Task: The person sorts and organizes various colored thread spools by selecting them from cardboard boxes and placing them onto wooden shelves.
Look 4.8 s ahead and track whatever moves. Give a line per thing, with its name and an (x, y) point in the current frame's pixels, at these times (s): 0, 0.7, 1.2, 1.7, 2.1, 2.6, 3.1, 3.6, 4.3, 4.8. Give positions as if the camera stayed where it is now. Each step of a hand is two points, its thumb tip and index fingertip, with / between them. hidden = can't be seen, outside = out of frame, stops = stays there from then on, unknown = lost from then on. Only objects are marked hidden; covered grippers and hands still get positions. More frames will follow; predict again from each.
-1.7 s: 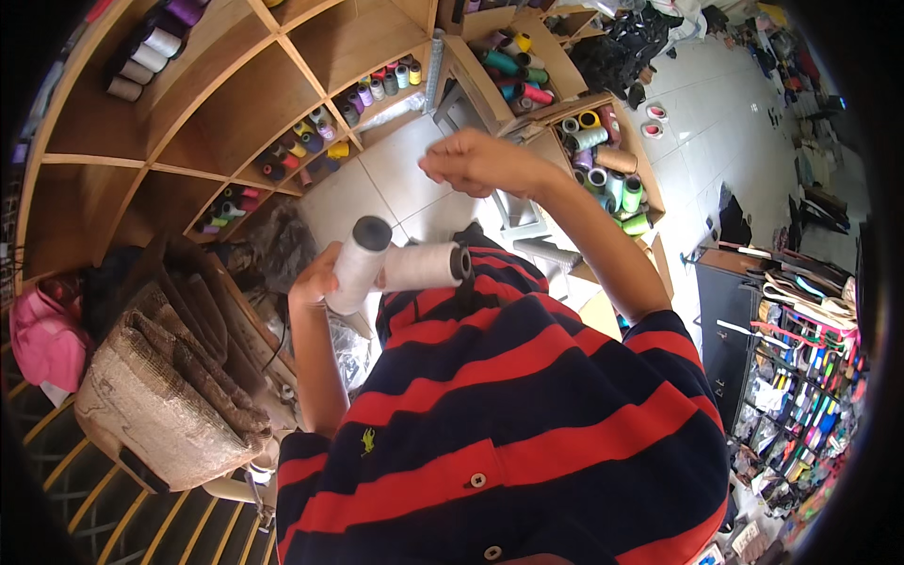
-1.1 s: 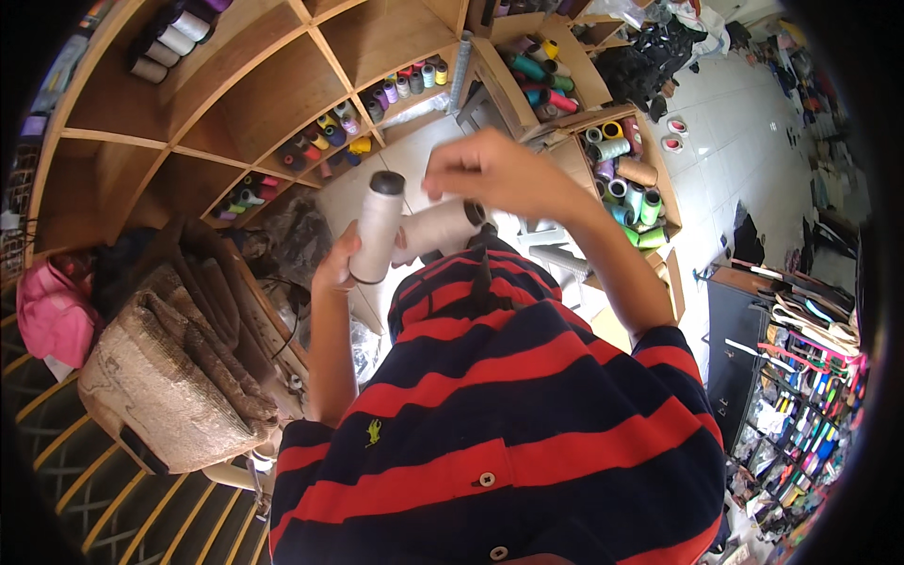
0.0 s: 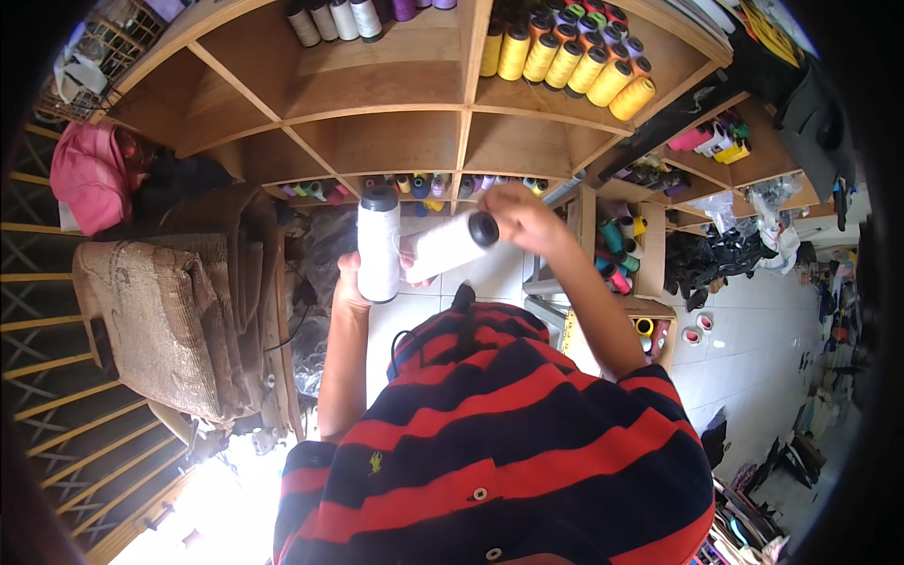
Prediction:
white thread spool: (379, 246) (375, 167) (347, 148) (354, 67) (372, 31) (377, 34) outside (364, 0) (351, 45) (353, 48)
white thread spool: (452, 244) (443, 168) (395, 131) (423, 94) (447, 134) (440, 150) (427, 159) (437, 159) (435, 162) (417, 161)
left hand: (335, 261)/(402, 235) (337, 179)/(406, 179) (331, 155)/(380, 151) (353, 73)/(367, 71) (377, 38)/(377, 37) (375, 42)/(374, 39) (369, 8)/outside (368, 9)/outside (353, 61)/(345, 39) (354, 64)/(347, 51)
right hand: (482, 205)/(474, 216) (489, 219)/(482, 208) (404, 164)/(410, 170) (410, 100)/(425, 82) (432, 140)/(453, 123) (424, 159)/(444, 141) (412, 166)/(430, 150) (424, 165)/(440, 149) (422, 169)/(437, 151) (405, 167)/(420, 152)

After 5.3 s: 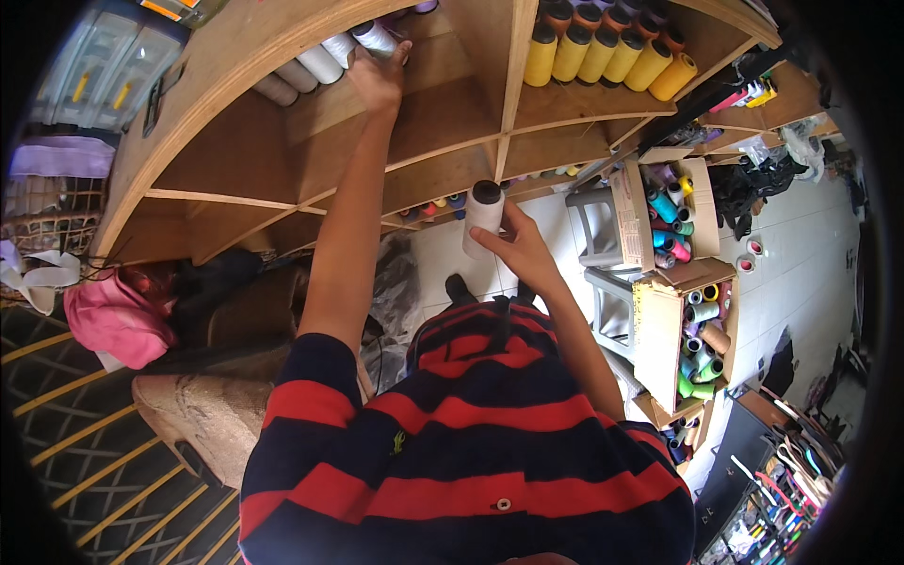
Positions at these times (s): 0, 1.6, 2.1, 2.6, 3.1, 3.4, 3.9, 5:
white thread spool: (483, 219) (405, 22) (405, 22) (406, 23) (408, 23) (408, 23) (408, 23) hidden
left hand: (412, 44)/(377, 51) (394, 47)/(370, 49) (393, 47)/(373, 54) (388, 56)/(380, 61) (376, 52)/(366, 55) (412, 65)/(409, 66) (547, 218)/(548, 222) (674, 314)/(697, 316)
right hand: (476, 231)/(481, 205) (395, 44)/(413, 19) (411, 45)/(419, 16) (405, 45)/(419, 19) (402, 86)/(415, 58) (385, 121)/(387, 107) (510, 97)/(504, 80) (666, 370)/(676, 372)

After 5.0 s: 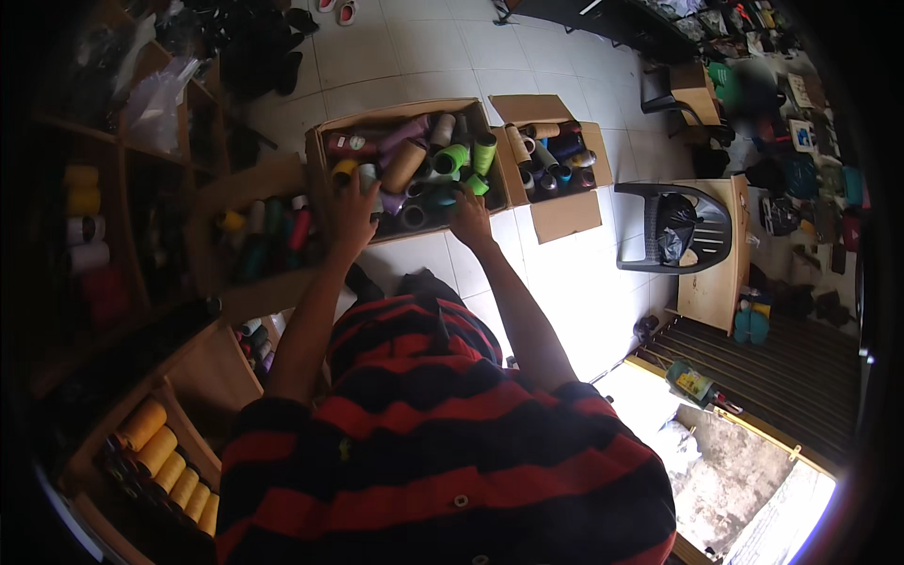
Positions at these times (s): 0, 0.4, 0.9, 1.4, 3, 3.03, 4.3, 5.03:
cream thread spool: (517, 144) (517, 144) (515, 145) (571, 165) (521, 162) (521, 162) (519, 180) (507, 190)
pale grey-green thread spool: (369, 184) (360, 191) hidden hidden (375, 208) stops
left hand: (375, 221)/(376, 184) (350, 205)/(351, 186) (360, 234)/(350, 224) (369, 201)/(347, 191) (502, 157)/(500, 164) (501, 156)/(501, 164) (493, 177)/(499, 186) (480, 190)/(486, 197)
right hand: (449, 213)/(452, 193) (467, 213)/(465, 207) (507, 170)/(516, 159) (560, 185)/(565, 181) (535, 141)/(533, 123) (534, 141)/(532, 123) (522, 148)/(515, 142) (519, 154)/(504, 142)

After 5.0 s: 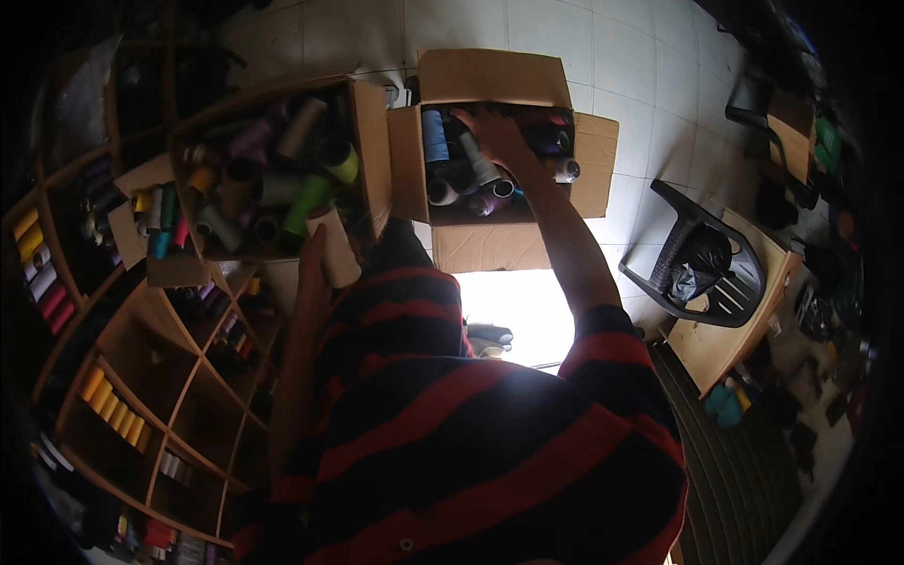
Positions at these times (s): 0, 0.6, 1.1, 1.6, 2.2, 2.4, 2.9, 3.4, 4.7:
cream thread spool: (333, 247) (335, 239) (332, 240) (333, 285) (238, 447) (256, 419) (244, 385) (253, 411) (152, 466)
grey thread spool: hidden (492, 121) (549, 190) (399, 255) (220, 428) (235, 404) (515, 149) hidden hidden
left hand: (320, 225)/(345, 224) (322, 217)/(344, 218) (321, 219)/(343, 221) (325, 275)/(367, 232) (220, 455)/(224, 426) (230, 425)/(234, 397) (221, 389)/(230, 369) (239, 421)/(237, 397) (151, 475)/(147, 473)
right hand: (477, 132)/(455, 112) (509, 162)/(490, 134) (571, 185)/(579, 175) (419, 220)/(431, 190) (216, 426)/(200, 397) (233, 402)/(213, 366) (510, 127)/(529, 124) (465, 79)/(484, 68) (170, 461)/(152, 455)

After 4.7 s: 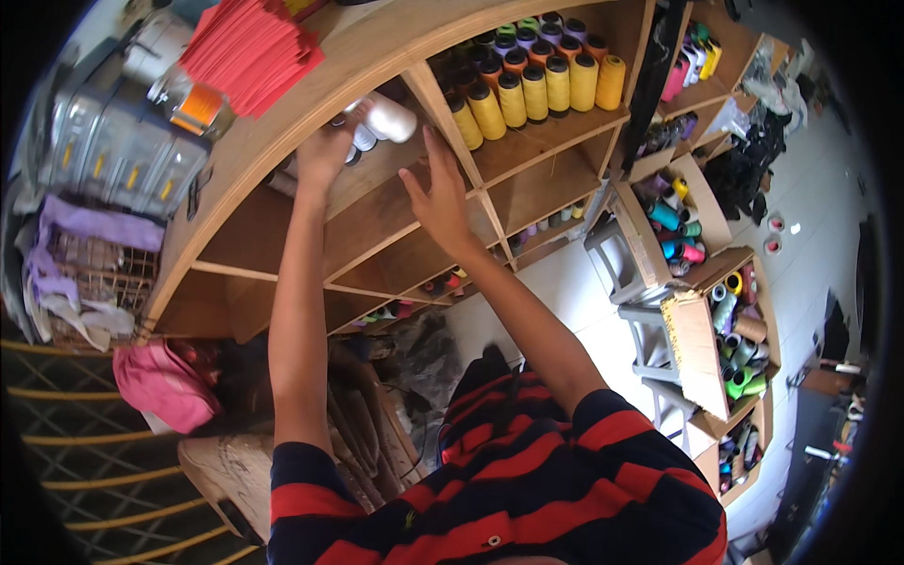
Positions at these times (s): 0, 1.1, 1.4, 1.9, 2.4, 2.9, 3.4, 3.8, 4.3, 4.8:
large brown thread spool: (750, 328) (750, 328) (750, 328) (750, 328) (750, 328) (750, 328) (759, 354) (757, 371) hidden hidden
yellow thread spool: (734, 284) (734, 284) (734, 284) (734, 284) (734, 284) (734, 284) (734, 284) (734, 284) (748, 289) (761, 279)
left hand: (371, 106)/(354, 97) (395, 103)/(383, 79) (397, 106)/(381, 77) (486, 224)/(481, 216) (667, 321)/(668, 322) (710, 312)/(723, 288) (712, 309)/(712, 292) (737, 303)/(749, 292) (730, 292)/(746, 289) (723, 313)/(736, 309)
right hand: (405, 170)/(429, 130) (406, 167)/(410, 148) (419, 196)/(422, 174) (604, 350)/(608, 337) (659, 430)/(663, 424) (733, 358)/(742, 344) (752, 351)/(763, 354) (757, 369)/(766, 373) (737, 384)/(752, 373) (753, 357)/(762, 351)

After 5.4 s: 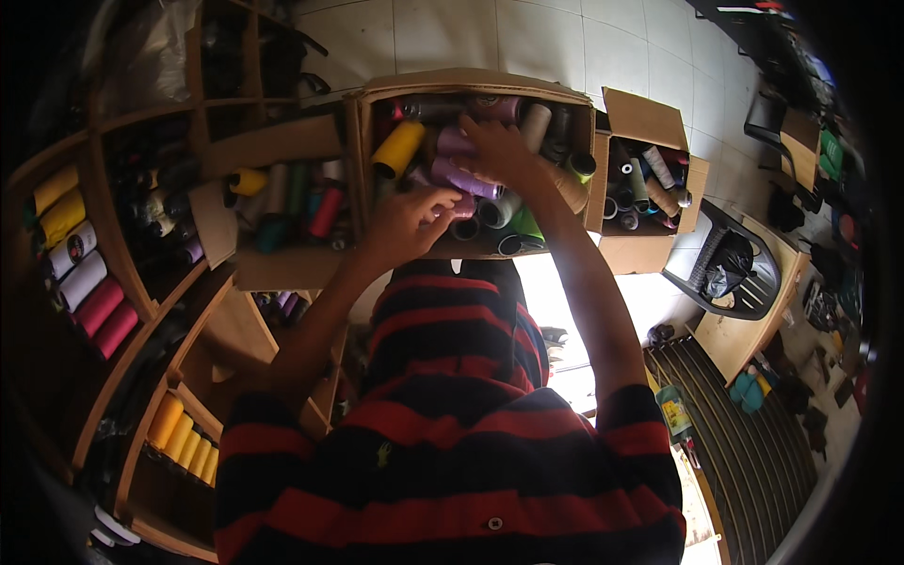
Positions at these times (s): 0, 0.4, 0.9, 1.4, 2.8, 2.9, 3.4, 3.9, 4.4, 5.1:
yellow thread spool: (398, 147) (398, 147) (398, 147) (398, 147) (390, 191) (387, 190) (377, 189) (366, 187) (370, 194) hidden
lilac thread spool: (466, 177) (461, 204) (471, 212) stops
lilac thread spool: (458, 143) (476, 175) (471, 189) (499, 175) (487, 164) stops
mauve thread spool: (446, 199) (440, 239) stops
plastic-wrapped dark grey thread spool: (432, 110) (432, 110) (447, 116) (446, 180) (435, 195) (447, 201) (455, 206) (460, 208) (464, 208) (458, 176)
dark teal thread spool: hidden hidden hidden (453, 129) (442, 142) (440, 142) (437, 132) (461, 126) (498, 121) hidden
left hand: (448, 216)/(454, 198) (441, 188)/(436, 165) (450, 134)/(432, 109) (434, 209)/(458, 179) (432, 172)/(430, 147) (445, 190)/(435, 158) (464, 200)/(443, 162) (467, 201)/(450, 160) (470, 196)/(451, 155) (429, 158)/(413, 141)
right hand: (457, 164)/(464, 126) (483, 190)/(481, 149) (480, 208)/(472, 167) (487, 141)/(478, 132) (469, 151)/(461, 147) (470, 149)/(459, 144) (457, 152)/(457, 150) (487, 135)/(483, 115) (512, 132)/(527, 116) (456, 129)/(447, 111)

